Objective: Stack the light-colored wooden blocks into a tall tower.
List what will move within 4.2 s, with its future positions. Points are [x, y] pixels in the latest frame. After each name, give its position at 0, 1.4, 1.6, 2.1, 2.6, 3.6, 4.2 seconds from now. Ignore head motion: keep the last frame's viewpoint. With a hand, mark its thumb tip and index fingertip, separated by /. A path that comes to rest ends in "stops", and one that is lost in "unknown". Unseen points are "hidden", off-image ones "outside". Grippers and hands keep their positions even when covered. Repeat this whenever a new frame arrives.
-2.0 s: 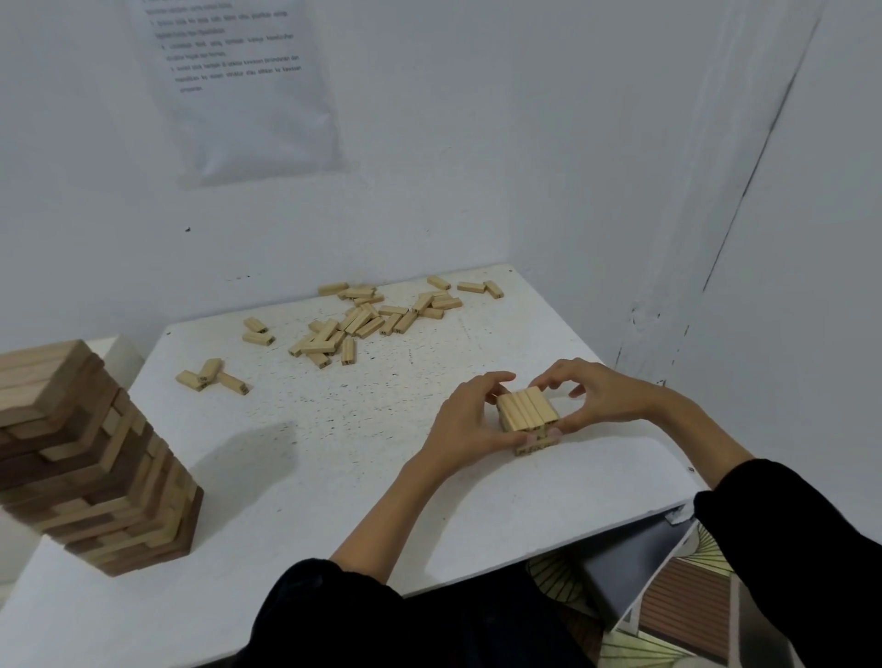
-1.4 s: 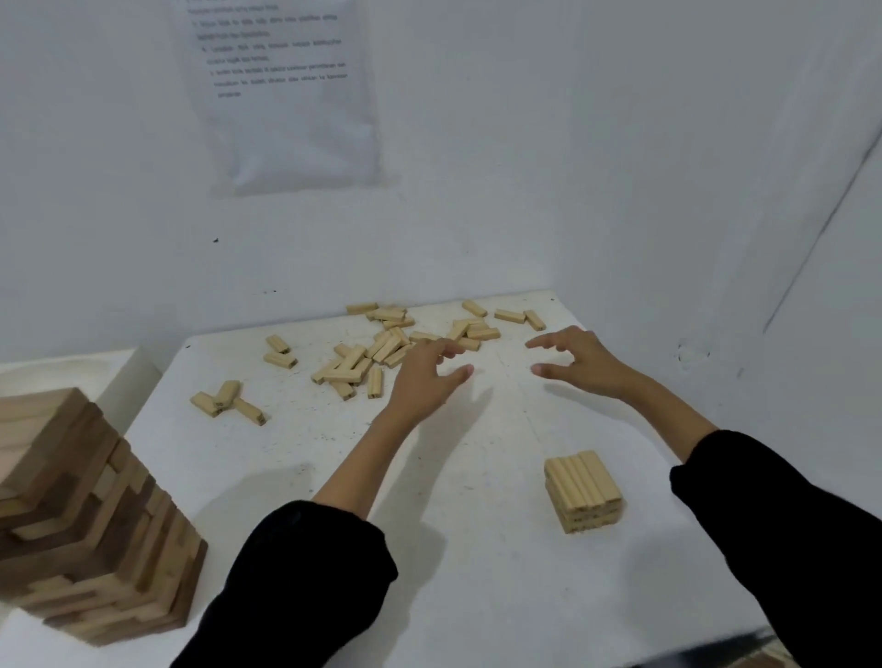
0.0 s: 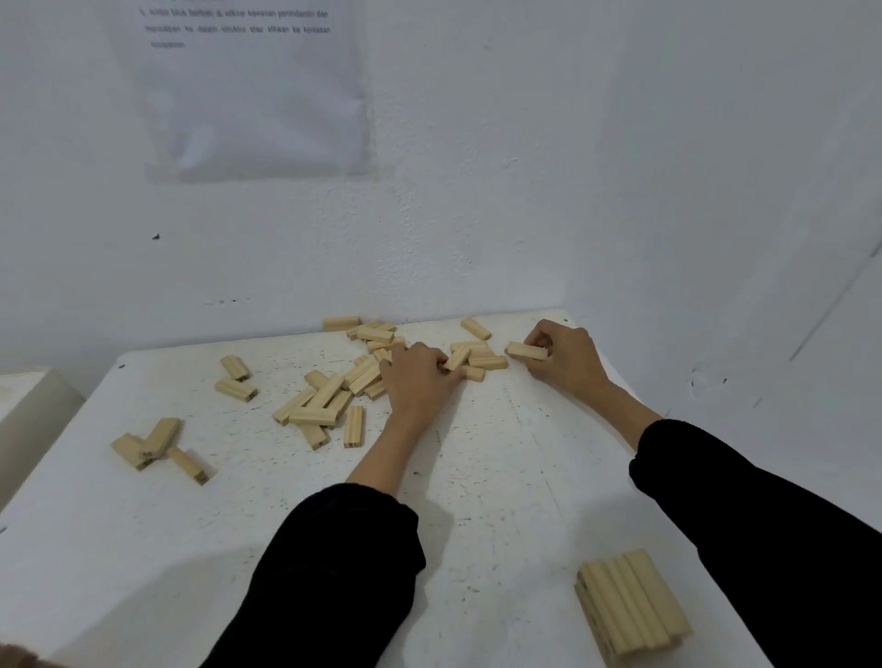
light wooden block: hidden [310, 644] [313, 638] [366, 657] [365, 635] stops
light wooden block: [526, 351] [389, 658] [389, 658] [389, 656] [385, 634] [365, 663] [370, 660]
light wooden block: hidden [399, 645] [423, 638] [411, 663] [407, 641] outside outside
left hand: [463, 361]/[445, 364] [324, 667]/[282, 602] outside/[319, 564] outside/[375, 590] [429, 644]/[359, 562] outside/[328, 585] outside/[353, 624]
right hand: [526, 360]/[529, 353] [391, 625]/[417, 605] [404, 640]/[435, 597] outside/[408, 599] [512, 617]/[456, 551] outside/[408, 578] outside/[377, 601]

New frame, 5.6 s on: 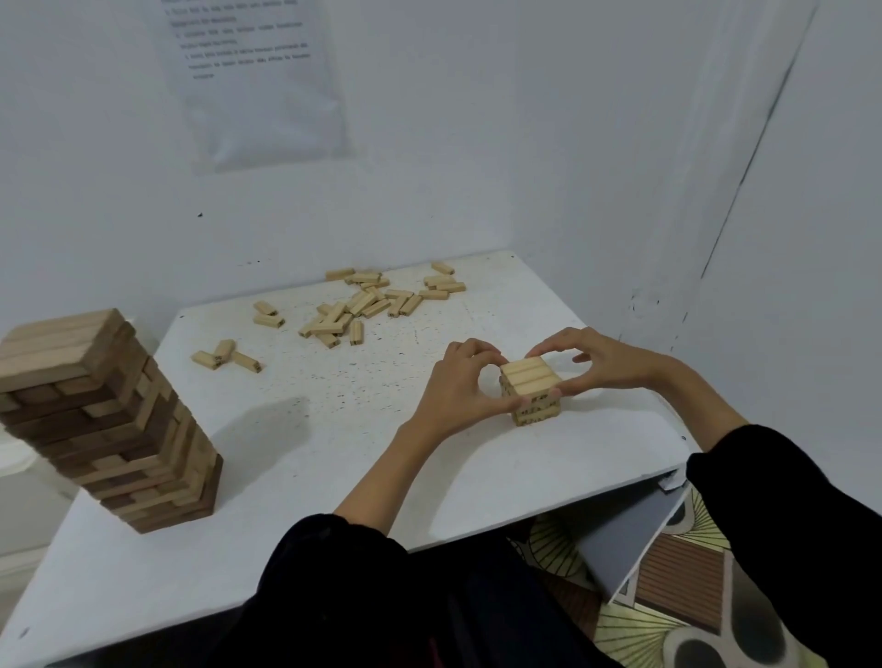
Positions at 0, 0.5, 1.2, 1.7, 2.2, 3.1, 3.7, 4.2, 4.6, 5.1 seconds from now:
left hand: [531, 399]/[511, 364] [475, 335]/[469, 339] [488, 348]/[531, 361] [475, 357]/[503, 361] [544, 417]/[496, 344] [537, 413]/[494, 346] [534, 413]/[496, 348] [533, 410]/[494, 347] [534, 412]/[496, 351] [492, 362]/[475, 339]
right hand: [547, 390]/[523, 356] [577, 316]/[556, 320] [571, 352]/[540, 357] [603, 344]/[569, 345] [547, 406]/[529, 357] [549, 418]/[534, 369] [548, 412]/[533, 373] [545, 411]/[531, 369] [544, 409]/[532, 371] [565, 337]/[529, 336]

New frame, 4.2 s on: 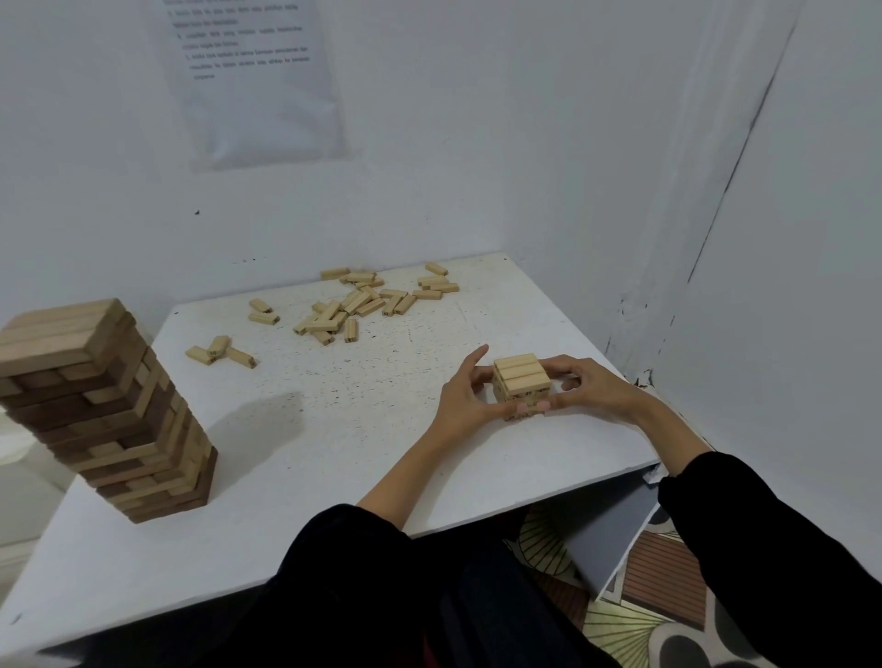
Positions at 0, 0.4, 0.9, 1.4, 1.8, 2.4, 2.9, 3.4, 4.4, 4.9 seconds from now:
light wooden block: [404, 303] [404, 303] [404, 303] [404, 303] [404, 303] [397, 303] [392, 335] [350, 405] [345, 425] [348, 424]
light wooden block: [429, 293] [429, 293] [429, 293] [429, 293] [429, 293] [431, 305] [425, 316] [404, 415] [362, 421] [363, 419]
left hand: [522, 406]/[485, 345] [524, 408]/[487, 349] [483, 358]/[468, 337] [404, 298]/[399, 290] [388, 292]/[395, 286] [413, 305]/[393, 297] [397, 332]/[389, 329] [355, 394]/[340, 396] [341, 450]/[333, 403] [345, 445]/[340, 405]
right hand: [534, 407]/[521, 367] [533, 405]/[522, 368] [553, 334]/[520, 335] [453, 291]/[448, 278] [434, 300]/[429, 287] [439, 310]/[431, 302] [437, 318]/[421, 314] [410, 401]/[392, 408] [358, 444]/[351, 396] [355, 443]/[343, 398]

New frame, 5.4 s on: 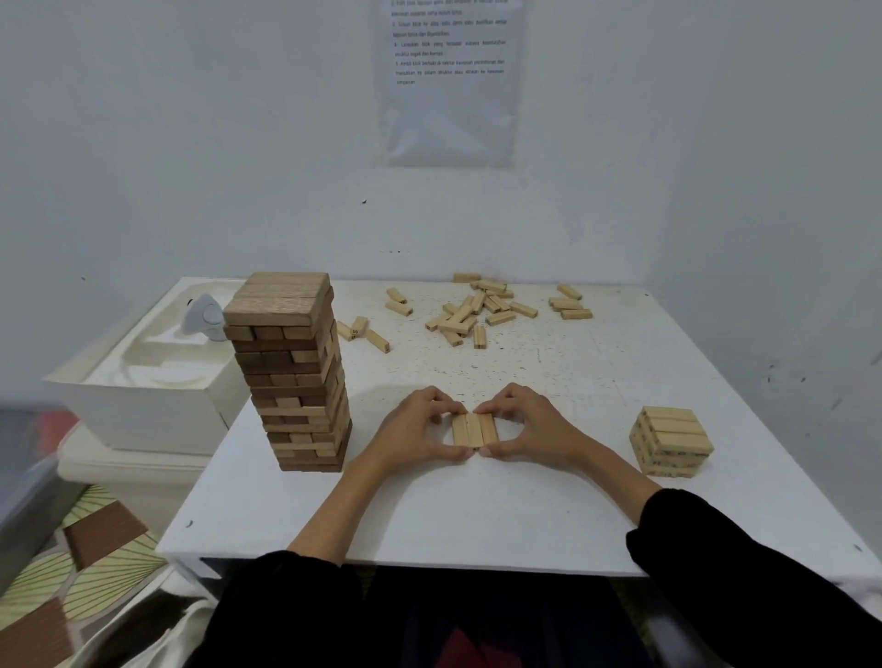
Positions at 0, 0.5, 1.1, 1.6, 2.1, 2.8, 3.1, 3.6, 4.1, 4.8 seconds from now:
light wooden block: [474, 430] [579, 383] [676, 418] stops
light wooden block: [460, 431] [560, 383] [657, 416] stops
light wooden block: [488, 428] [595, 384] [693, 419] stops
light wooden block: [524, 310] [524, 310] [524, 310] [524, 310] [524, 310] [524, 310] [529, 311] [529, 308] [515, 319] [483, 375]
light wooden block: [576, 314] [576, 314] [576, 314] [576, 314] [576, 314] [575, 316] [570, 319] [572, 344] [571, 371] [526, 381]
light wooden block: [568, 304] [568, 304] [568, 304] [568, 304] [568, 304] [568, 304] [565, 305] [576, 323] [560, 341] [519, 363]
left hand: [474, 452]/[469, 411] [576, 405]/[571, 361] [678, 439]/[666, 396] [683, 446]/[666, 400] [614, 345]/[607, 335] [513, 311]/[529, 301] [520, 309]/[528, 301] [526, 305]/[527, 301] [515, 320]/[514, 312] [483, 375]/[483, 366]
right hand: [476, 450]/[470, 410] [583, 408]/[574, 361] [686, 443]/[675, 394] [687, 447]/[672, 399] [655, 348]/[639, 325] [579, 327]/[580, 314] [581, 314]/[565, 304] [573, 320]/[580, 324] [573, 362]/[566, 353] [524, 390]/[519, 370]

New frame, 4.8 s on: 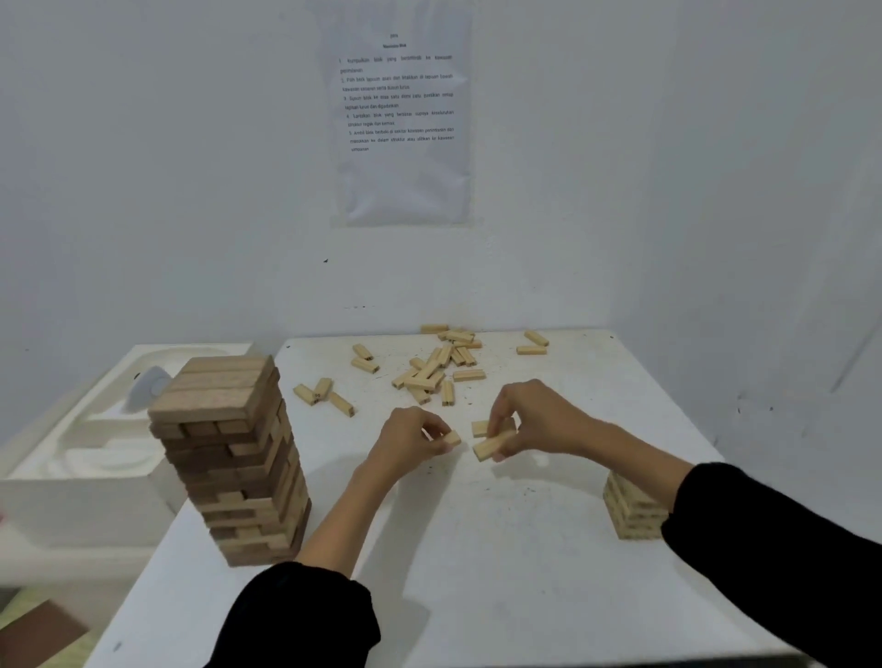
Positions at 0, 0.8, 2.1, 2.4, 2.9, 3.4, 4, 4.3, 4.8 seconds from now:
light wooden block: [449, 439] [433, 491] [445, 497] [445, 493] [447, 497] [523, 445] [652, 457] [647, 462] [649, 465]
light wooden block: [493, 445] [459, 530] [448, 523] [448, 522] [450, 522] [527, 471] [661, 484] [657, 488] [664, 495]
light wooden block: [484, 428] [455, 517] [446, 509] [447, 506] [448, 510] [524, 458] [656, 471] [651, 476] [656, 479]
left hand: [449, 439]/[449, 428] [417, 491]/[428, 468] [462, 557]/[422, 463] [462, 558]/[418, 464] [449, 540]/[443, 490] [521, 488]/[514, 437] [655, 501]/[637, 448] [654, 507]/[634, 455] [667, 466]/[605, 418]
right hand: [490, 457]/[484, 435] [463, 543]/[457, 505] [462, 560]/[470, 471] [441, 553]/[465, 465] [456, 532]/[452, 483] [536, 480]/[528, 428] [668, 497]/[653, 446] [664, 499]/[647, 451] [713, 445]/[673, 416]

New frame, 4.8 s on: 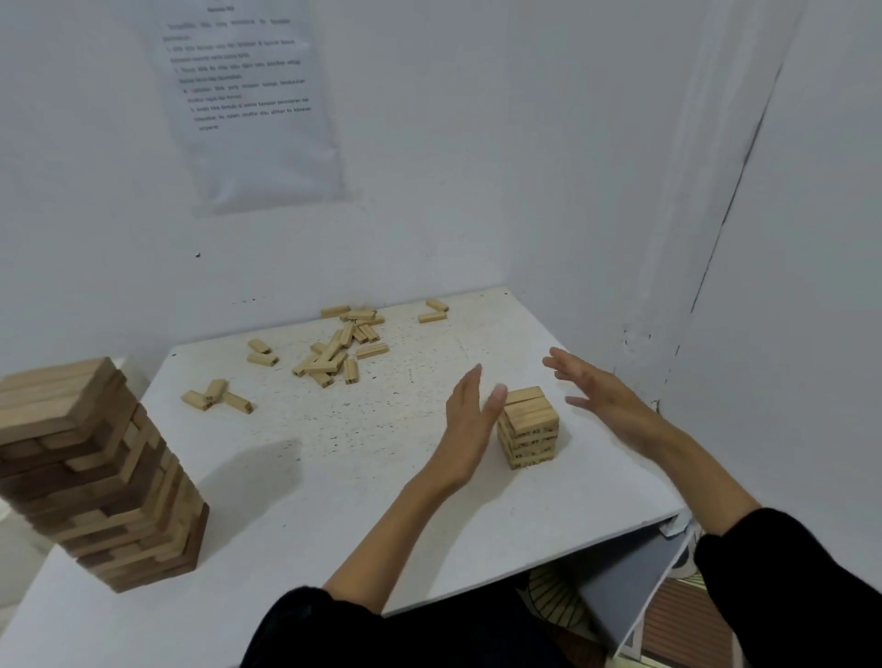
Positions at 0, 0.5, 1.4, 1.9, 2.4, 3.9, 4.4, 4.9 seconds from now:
left hand: [522, 390]/[485, 363] [502, 377]/[512, 389] [547, 437]/[519, 388] [544, 432]/[523, 390] [486, 382]/[475, 363] [340, 319]/[338, 312] [350, 310]/[344, 302] [357, 321]/[354, 316]
right hand: [562, 365]/[543, 349] [565, 381]/[529, 377] [541, 427]/[530, 389] [539, 432]/[527, 392] [546, 353]/[526, 350] [428, 314]/[423, 301] [432, 313]/[427, 303] [436, 310]/[436, 300]

